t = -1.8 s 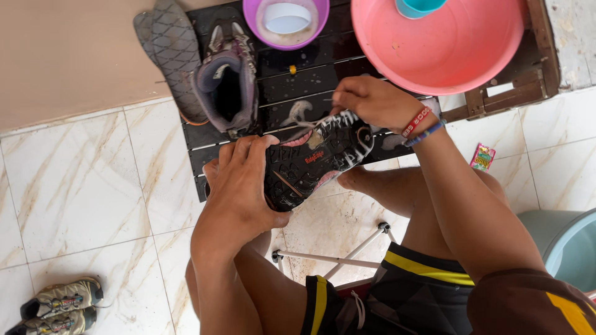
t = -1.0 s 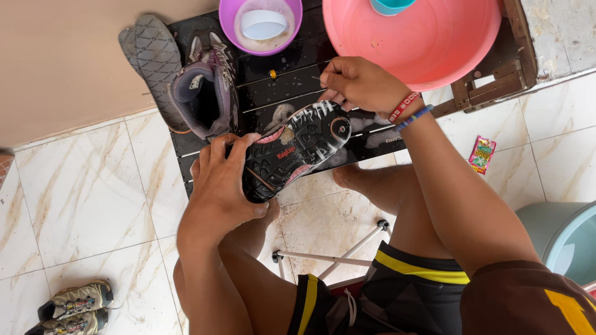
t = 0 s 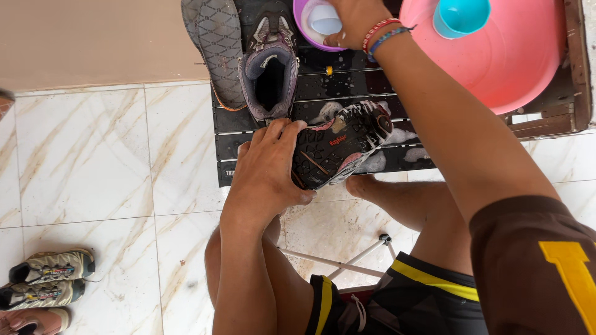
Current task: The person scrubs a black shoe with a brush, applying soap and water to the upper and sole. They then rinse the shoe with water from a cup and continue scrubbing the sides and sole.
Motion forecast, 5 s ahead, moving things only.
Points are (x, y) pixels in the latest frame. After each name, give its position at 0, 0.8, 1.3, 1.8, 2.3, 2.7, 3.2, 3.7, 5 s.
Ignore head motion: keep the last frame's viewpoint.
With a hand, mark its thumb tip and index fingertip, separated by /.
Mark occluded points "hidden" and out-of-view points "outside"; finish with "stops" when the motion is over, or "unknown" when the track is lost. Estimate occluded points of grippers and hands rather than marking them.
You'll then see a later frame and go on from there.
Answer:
black-soled soapy shoe: (337, 144) (325, 153) (334, 149) (340, 145) (334, 144) (325, 133) (323, 134) (321, 127) (325, 131)
pale blue scrub brush: (326, 20) (349, 131) (360, 122) (377, 102) (369, 104) (370, 131) (370, 120) (371, 110) (367, 124)
left hand: (311, 199)/(304, 126) (322, 188)/(305, 118) (324, 189)/(311, 120) (327, 190)/(312, 121) (331, 187)/(308, 118) (337, 162)/(292, 113) (335, 159)/(287, 114) (333, 145)/(280, 113) (340, 154)/(290, 115)
right hand: (327, 41)/(321, 5) (336, 154)/(334, 112) (342, 130)/(336, 100) (350, 116)/(347, 89) (346, 116)/(344, 92) (347, 138)/(346, 109) (347, 126)/(348, 96) (354, 119)/(358, 82) (341, 127)/(350, 109)

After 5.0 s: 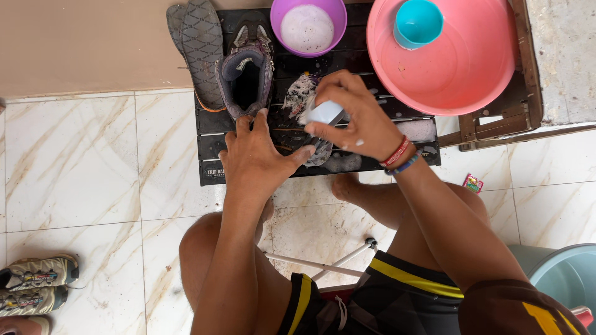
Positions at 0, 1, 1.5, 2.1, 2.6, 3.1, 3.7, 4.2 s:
pale blue scrub brush: (324, 114) (327, 110) (333, 91) (335, 90) (328, 110) (344, 89) (331, 116) (341, 91)
right hand: (309, 120)/(318, 103) (315, 116)/(320, 101) (316, 104)/(324, 89) (319, 97)/(328, 79) (317, 115)/(317, 100) (328, 102)/(335, 85) (319, 126)/(323, 112) (326, 108)/(334, 96)

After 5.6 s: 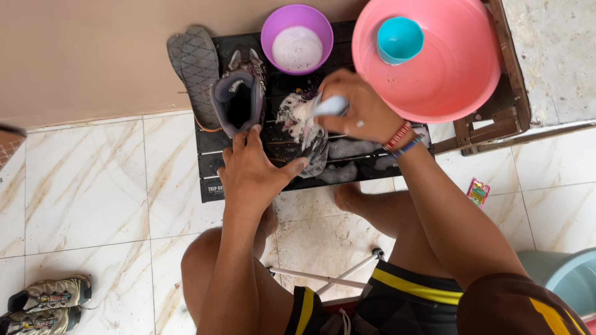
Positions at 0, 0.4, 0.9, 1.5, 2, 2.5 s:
black-soled soapy shoe: (296, 135) (293, 138) (299, 138) (303, 147) (305, 144) (303, 153)
pale blue scrub brush: (329, 107) (319, 125) (329, 96) (307, 107) (309, 93) (300, 119)
left hand: (307, 158)/(257, 126) (308, 158)/(257, 124) (309, 158)/(259, 125) (316, 167)/(269, 126) (319, 169)/(274, 125) (318, 169)/(264, 117)
right hand: (313, 126)/(322, 113) (307, 132)/(314, 119) (314, 108)/(325, 94) (292, 119)/(300, 98) (293, 105)/(306, 91) (284, 127)/(295, 113)

